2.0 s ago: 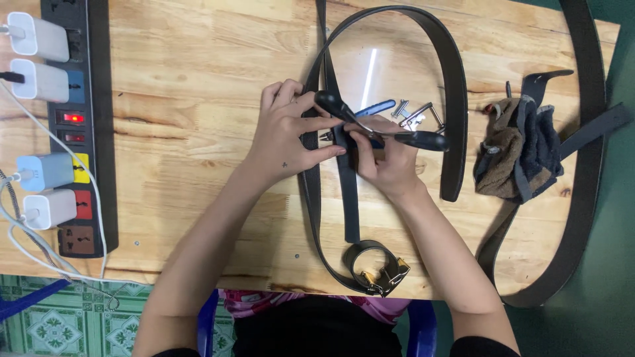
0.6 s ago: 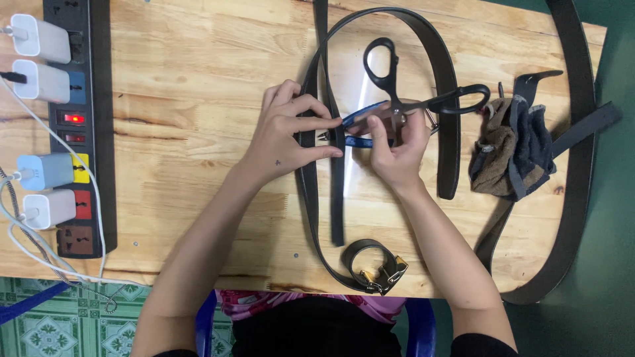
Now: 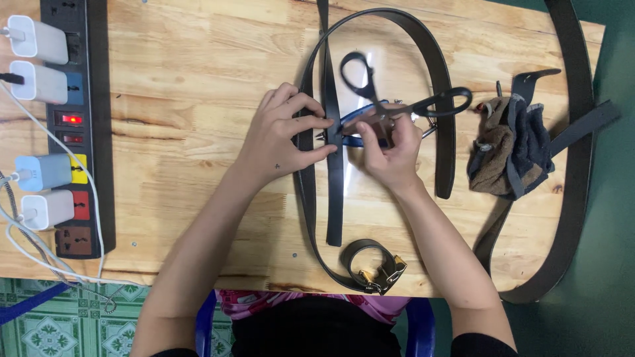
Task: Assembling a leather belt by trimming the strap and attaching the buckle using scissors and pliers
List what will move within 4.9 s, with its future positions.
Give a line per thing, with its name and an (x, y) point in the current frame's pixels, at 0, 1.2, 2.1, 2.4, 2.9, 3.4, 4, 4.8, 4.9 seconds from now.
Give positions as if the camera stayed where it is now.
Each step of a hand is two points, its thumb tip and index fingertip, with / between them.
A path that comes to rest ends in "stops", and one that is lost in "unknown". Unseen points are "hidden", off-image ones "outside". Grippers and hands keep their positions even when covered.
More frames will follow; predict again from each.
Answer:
black-handled scissors: (387, 109) (363, 130) (338, 131) (352, 130) (407, 117) (392, 125) (392, 126) (391, 129) (388, 132)
left hand: (334, 148)/(333, 126) (334, 147)/(330, 125) (326, 160)/(327, 118) (325, 166)/(327, 120) (326, 167)/(325, 122) (336, 157)/(335, 122) stops
right hand: (361, 118)/(372, 112) (345, 130)/(353, 130) (337, 135)/(332, 135) (334, 142)/(330, 146) (369, 123)/(363, 116) (361, 129)/(362, 124) stops

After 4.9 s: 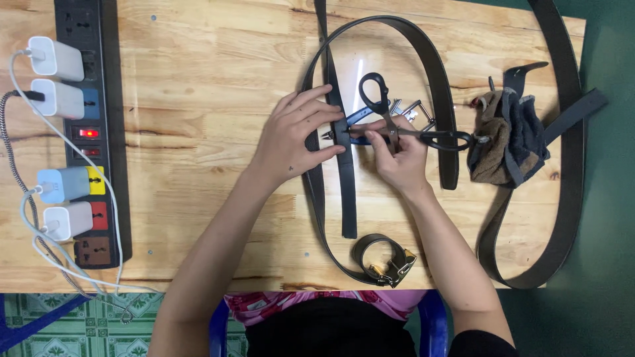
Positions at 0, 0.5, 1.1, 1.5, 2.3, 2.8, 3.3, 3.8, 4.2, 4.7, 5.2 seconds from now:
black-handled scissors: (394, 127) (359, 131) (357, 117) (361, 130) (355, 128) (353, 122) (344, 129) (353, 132) (351, 139) (352, 120) (355, 143)
left hand: (347, 149)/(342, 120) (345, 153)/(328, 112) (338, 156)/(329, 115) (344, 170)/(336, 113) (341, 169)/(336, 110) (342, 168)/(338, 107) (334, 157)/(334, 112) (334, 159)/(335, 110) (345, 174)/(338, 113) (341, 167)/(338, 114) (345, 176)/(338, 116)
right hand: (367, 128)/(368, 125) (350, 132)/(353, 130) (340, 131)/(341, 133) (345, 134)/(344, 130) (344, 132)/(344, 130) (339, 135)/(337, 131) (339, 133)/(334, 129) (346, 133)/(338, 129) (346, 137)/(338, 138) (343, 133)/(340, 132) (353, 143)/(343, 142)

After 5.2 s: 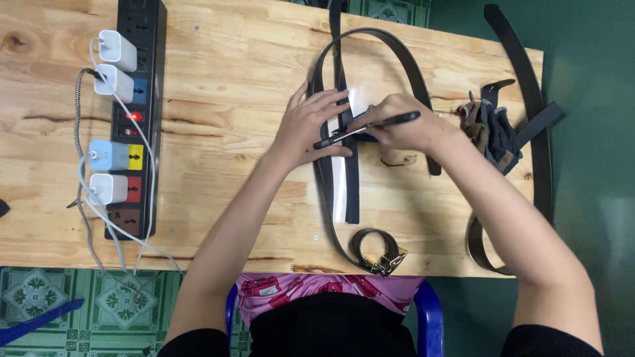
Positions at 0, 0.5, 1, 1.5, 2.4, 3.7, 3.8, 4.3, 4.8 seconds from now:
black-handled scissors: (364, 128) (371, 120) (364, 129) (354, 119) (410, 132) (421, 136) stops
narrow black leather strap: (346, 116) (344, 119) (346, 118) (346, 118) (349, 112) (362, 108) (364, 107) (368, 108) (369, 106)
left hand: (354, 156)/(350, 107) (346, 151)/(346, 108) (352, 156)/(349, 106) (343, 151)/(349, 108) (343, 141)/(356, 120) (359, 131)/(360, 108) (359, 130)/(359, 110) stops
right hand: (362, 127)/(354, 127) (354, 126)/(349, 123) (362, 126)/(353, 122) (349, 128)/(354, 136) (386, 128)/(377, 121) (396, 128)/(387, 120) stops

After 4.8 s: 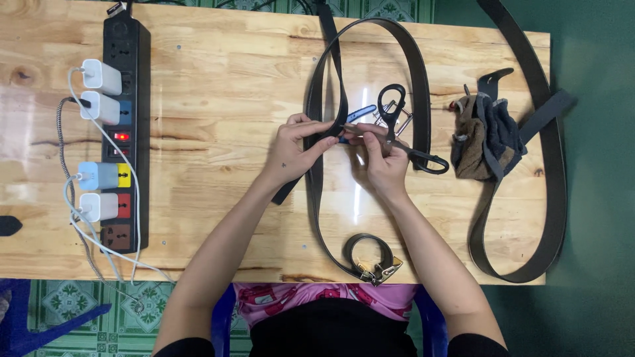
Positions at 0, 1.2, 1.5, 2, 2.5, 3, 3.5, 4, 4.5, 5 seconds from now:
black-handled scissors: (394, 139) (391, 144) (381, 152) (372, 159) (365, 162) (374, 154) (367, 170) (380, 152) (396, 139) (400, 137)
narrow black leather strap: (342, 112) (338, 118) (335, 120) (327, 115) (324, 120) (330, 120) (325, 121) (331, 118) (346, 121) (333, 120)
left hand: (333, 139)/(334, 121) (336, 140)/(339, 127) (334, 141)/(336, 127) (322, 144)/(320, 124) (320, 147)/(320, 137) (323, 149)/(325, 142) (317, 147)/(315, 145) (328, 145)/(327, 140) (340, 140)/(345, 126) (344, 154)/(336, 127)
right hand: (365, 133)/(355, 127) (366, 136)/(357, 128) (363, 137)/(358, 128) (344, 144)/(342, 146) (341, 147)/(336, 148) (347, 148)/(340, 145) (337, 149)/(329, 148) (354, 142)/(346, 133) (378, 134)/(368, 124) (381, 133)/(373, 128)

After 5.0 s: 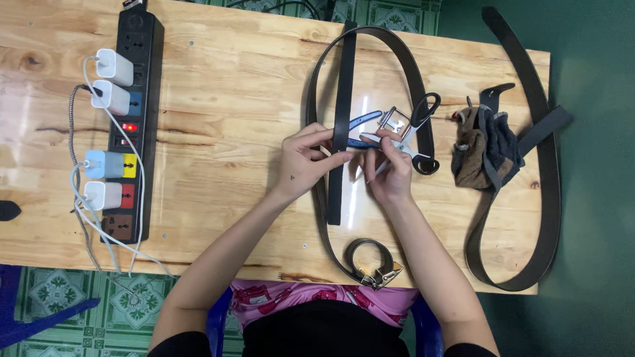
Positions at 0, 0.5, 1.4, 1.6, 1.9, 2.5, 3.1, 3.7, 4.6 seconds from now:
black-handled scissors: (405, 143) (401, 146) (400, 146) (399, 146) (399, 146) (407, 156) (397, 164) (391, 171) (396, 167)
narrow black leather strap: (341, 122) (338, 123) (318, 121) (313, 122) (300, 120) (347, 124) stops
left hand: (350, 156)/(344, 129) (349, 153)/(338, 135) (316, 127)/(320, 116) (320, 130)/(318, 125) (308, 131)/(299, 118) (346, 147)/(344, 132) (342, 143)/(341, 137) (344, 145)/(341, 135) (342, 149)/(343, 140)
right hand: (387, 138)/(379, 132) (380, 142)/(372, 136) (375, 143)/(368, 137) (375, 144)/(368, 138) (374, 144)/(367, 138) (381, 146)/(373, 140) (372, 152)/(364, 147) (363, 153)/(356, 146) (357, 152)/(351, 154)

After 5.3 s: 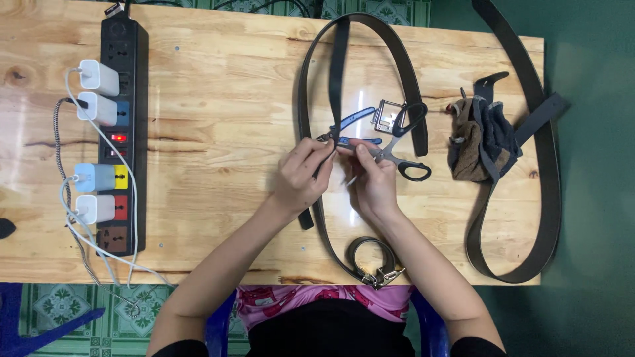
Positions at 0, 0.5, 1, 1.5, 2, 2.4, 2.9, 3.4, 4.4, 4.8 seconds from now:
black-handled scissors: (388, 152) (384, 161) (373, 160) (367, 161) (352, 150) (349, 139) (407, 131) (387, 144) (373, 130) (374, 131)
narrow black leather strap: (336, 123) (331, 125) (328, 126) (318, 126) (316, 130) (320, 125) (320, 124) (323, 123) (330, 104) (331, 105)
left hand: (333, 148)/(336, 145) (332, 146)/(330, 134) (328, 144)/(336, 141) (320, 145)/(324, 145) (318, 146)/(323, 147) (321, 149)/(306, 121) (323, 143)/(319, 128) (324, 142)/(321, 125) (330, 125)/(328, 112) (330, 124)/(326, 112)
right hand: (358, 146)/(350, 142) (354, 147)/(348, 139) (342, 150)/(343, 139) (395, 174)/(434, 124) (359, 149)/(361, 153) (359, 148)/(360, 141) (406, 120)/(410, 109) (385, 137)/(389, 131) (371, 128)/(367, 131) (368, 133)/(364, 131)

